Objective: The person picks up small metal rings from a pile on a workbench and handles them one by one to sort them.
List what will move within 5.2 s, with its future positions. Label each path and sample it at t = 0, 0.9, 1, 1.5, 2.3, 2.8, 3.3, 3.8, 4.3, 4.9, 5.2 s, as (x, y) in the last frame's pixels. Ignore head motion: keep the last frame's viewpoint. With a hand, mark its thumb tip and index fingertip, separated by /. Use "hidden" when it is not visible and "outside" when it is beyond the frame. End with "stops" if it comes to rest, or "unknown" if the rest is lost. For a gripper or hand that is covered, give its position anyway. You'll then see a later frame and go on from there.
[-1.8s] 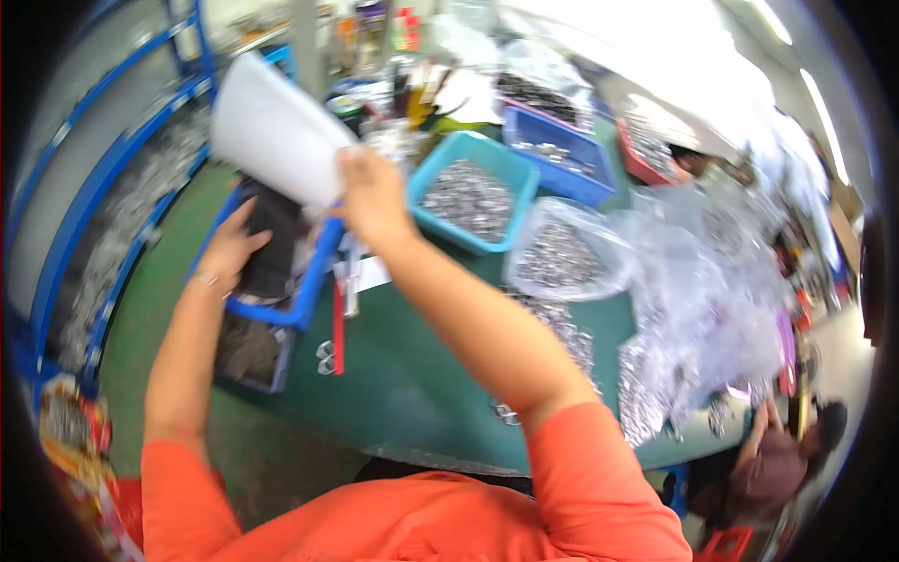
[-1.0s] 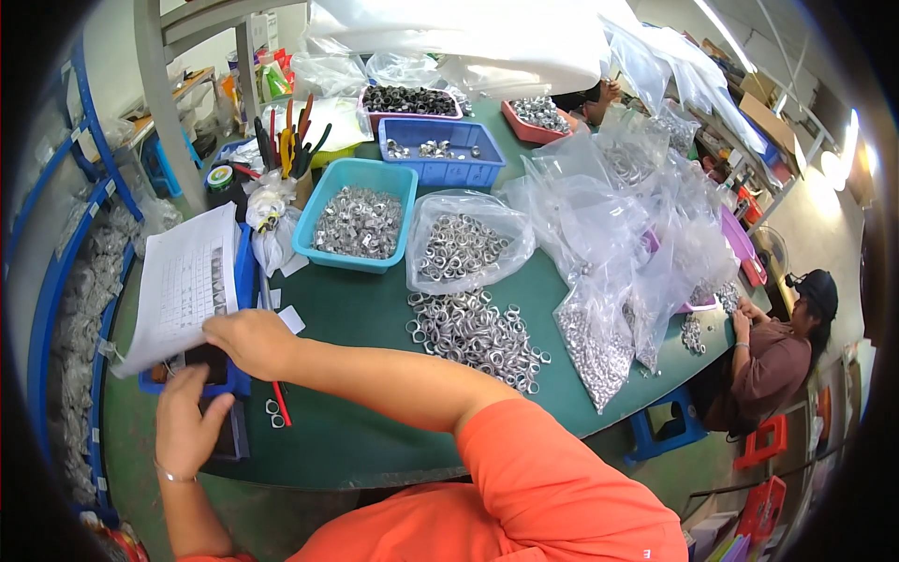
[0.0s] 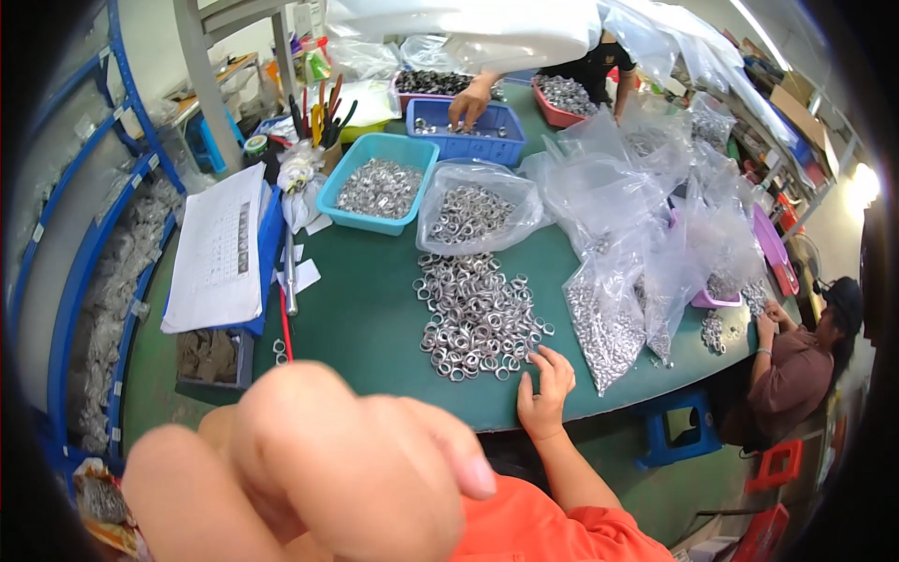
shiny metal part: hidden hidden hidden hidden hidden (553, 99) (558, 132) (535, 266) (535, 276) (525, 267) (482, 244)
right hand: (526, 377)/(531, 356) (526, 385)/(529, 369) (527, 385)/(529, 368) (527, 387)/(529, 370) (539, 109)/(553, 98) (543, 100)/(553, 93) (577, 124)/(560, 123) (561, 261)/(532, 245) (565, 265)/(528, 259) (524, 270)/(530, 250) (489, 236)/(481, 233)

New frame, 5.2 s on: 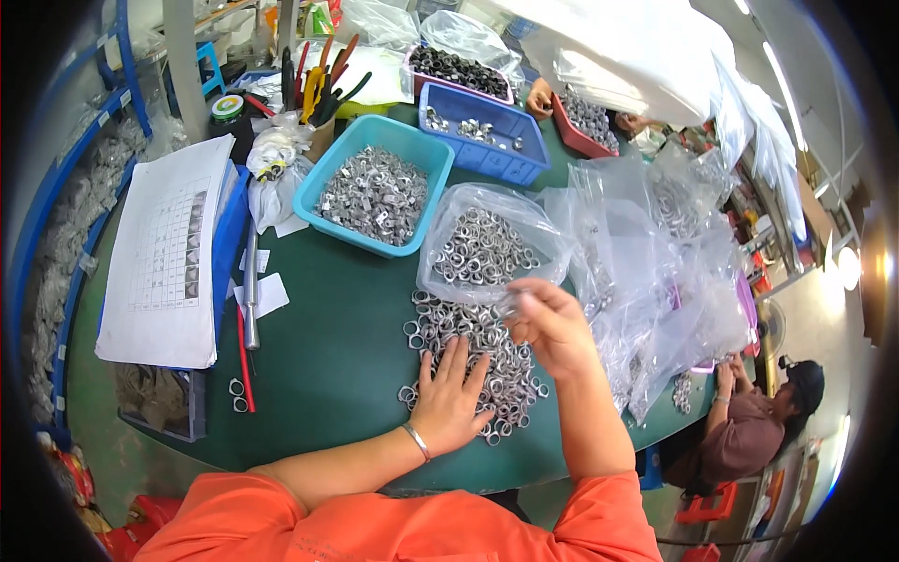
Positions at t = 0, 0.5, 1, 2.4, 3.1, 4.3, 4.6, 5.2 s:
open clear plastic bag of rings: (490, 246) (490, 246) (490, 246) (501, 211) (505, 219) stops
right hand: (521, 299)/(507, 285) (571, 149)/(564, 149) (542, 209)/(536, 191) (531, 220)/(536, 214) (520, 193)/(524, 213) (454, 359)/(454, 350) (474, 345)/(471, 335) (475, 298)/(467, 286)

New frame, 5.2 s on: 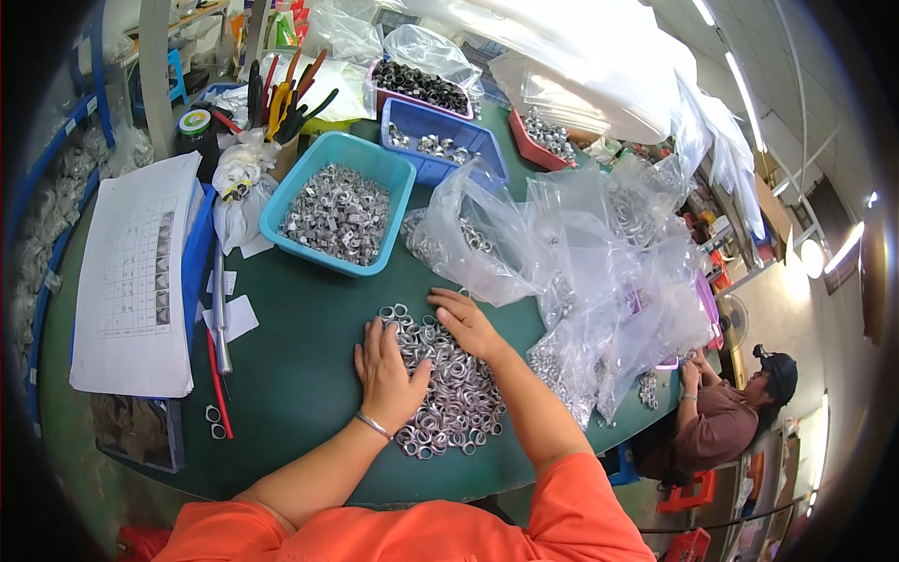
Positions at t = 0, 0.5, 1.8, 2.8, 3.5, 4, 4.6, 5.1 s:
pile of silver rings: (442, 379) (444, 380) (451, 392) (425, 395) (433, 398) (426, 390) (429, 386) (428, 393)
left hand: (426, 365)/(391, 324) (420, 343)/(385, 313) (421, 353)/(409, 337) (407, 354)/(386, 318) (410, 378)/(401, 357) (401, 396)/(400, 364) (416, 430)/(412, 384) (414, 432)/(410, 392)
right hand: (438, 311)/(429, 299) (436, 286)/(428, 275) (425, 273)/(426, 242) (427, 345)/(417, 322) (429, 410)/(422, 388) (428, 425)/(465, 385) (430, 422)/(467, 382) (426, 434)/(468, 390)

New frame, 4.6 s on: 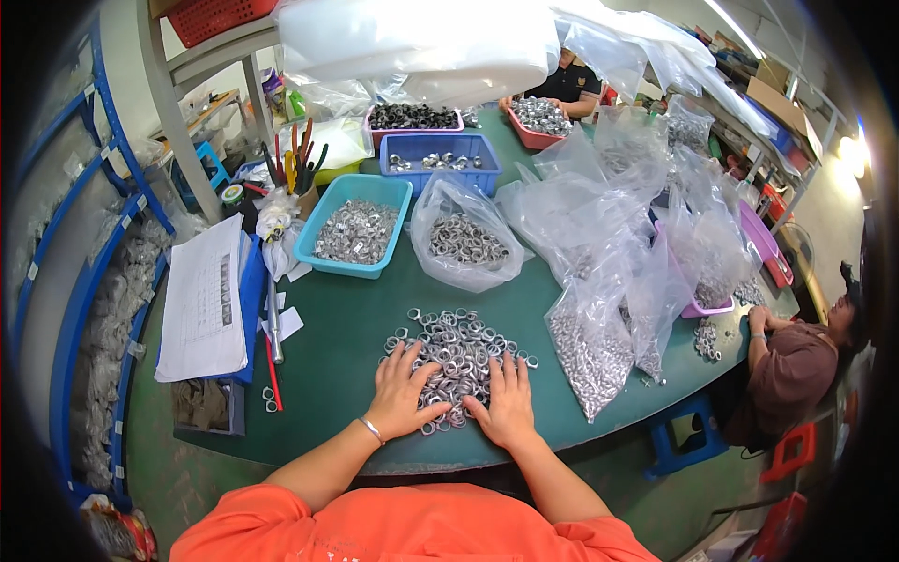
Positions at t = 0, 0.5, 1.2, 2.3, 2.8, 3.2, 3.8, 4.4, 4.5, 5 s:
silver ring: hidden hidden hidden hidden hidden hidden hidden (519, 385) (515, 383) (524, 411)
left hand: (447, 407)/(437, 365) (444, 409)/(436, 373) (445, 408)/(437, 372) (453, 431)/(444, 359) (432, 429)/(426, 380) (427, 401)/(430, 376) (428, 438)/(430, 430) (478, 450)/(483, 448) (482, 456)/(487, 454) (476, 441)/(482, 430)
right hand: (462, 401)/(493, 359) (459, 412)/(494, 367) (458, 412)/(493, 367) (454, 411)/(477, 355) (489, 404)/(494, 376) (490, 417)/(484, 400) (509, 386)/(513, 380) (529, 381)/(527, 373) (523, 382)/(525, 373) (535, 411)/(529, 397)

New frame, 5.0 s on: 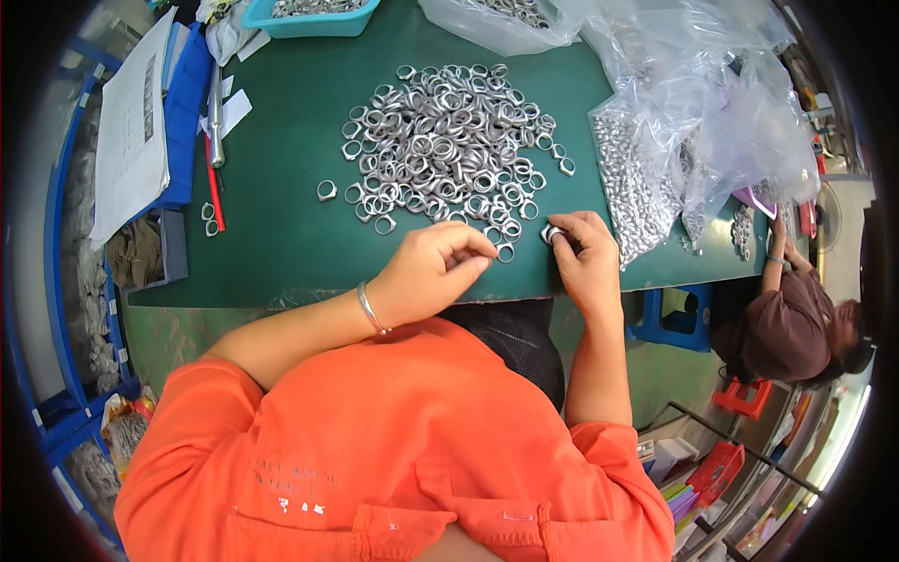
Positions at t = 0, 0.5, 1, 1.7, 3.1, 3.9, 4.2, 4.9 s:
silver ring: hidden (557, 195) (571, 190) (561, 218) stops
silver ring: hidden hidden hidden hidden (555, 160) (565, 187) stops
left hand: (481, 266)/(492, 251) (481, 256)/(501, 234) (481, 257)/(500, 233) (480, 257)/(502, 232) outside (376, 121)/(369, 111) (373, 127)/(368, 111) (491, 145)/(502, 137)
right hand: (558, 235)/(554, 215) (562, 195)/(565, 186) (580, 190)/(580, 178) (568, 213)/(564, 205) (560, 160)/(565, 157) (567, 163)/(566, 156) (554, 137)/(556, 130) (542, 124)/(544, 114)

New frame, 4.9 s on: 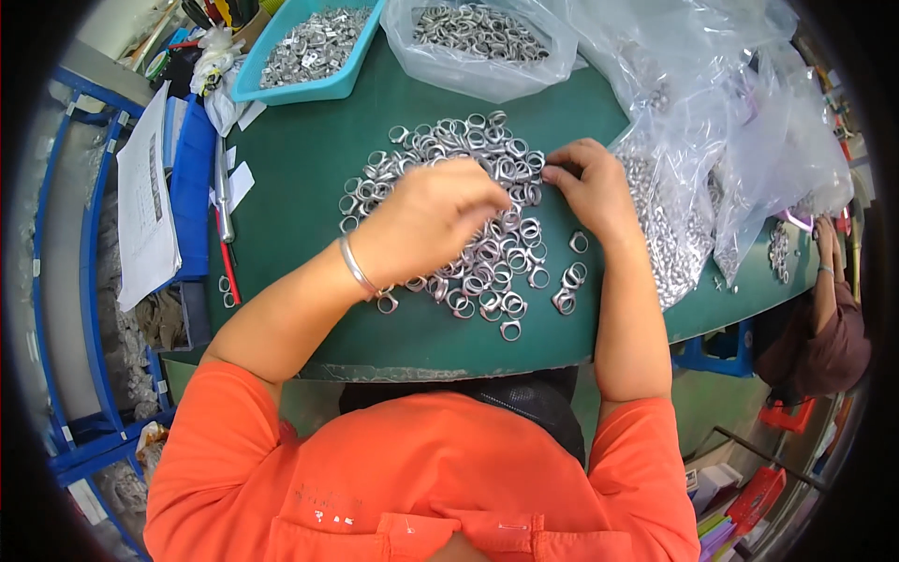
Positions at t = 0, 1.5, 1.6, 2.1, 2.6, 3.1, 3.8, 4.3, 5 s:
silver ring: (539, 171) (554, 186) (554, 184) (571, 212) hidden hidden (584, 219) stops
left hand: (488, 213)/(499, 203) (450, 225)/(466, 171) (464, 251)/(478, 197) (422, 226)/(419, 180) (427, 227)/(427, 181) (426, 223)/(429, 177) stops
right hand: (551, 172)/(552, 160) (565, 201)/(561, 188) (565, 201)/(560, 189) (587, 216)/(579, 207) (564, 216)/(556, 200) (573, 213)/(571, 202) (582, 206)/(573, 194) (595, 209)/(586, 196) (603, 244)/(598, 230)

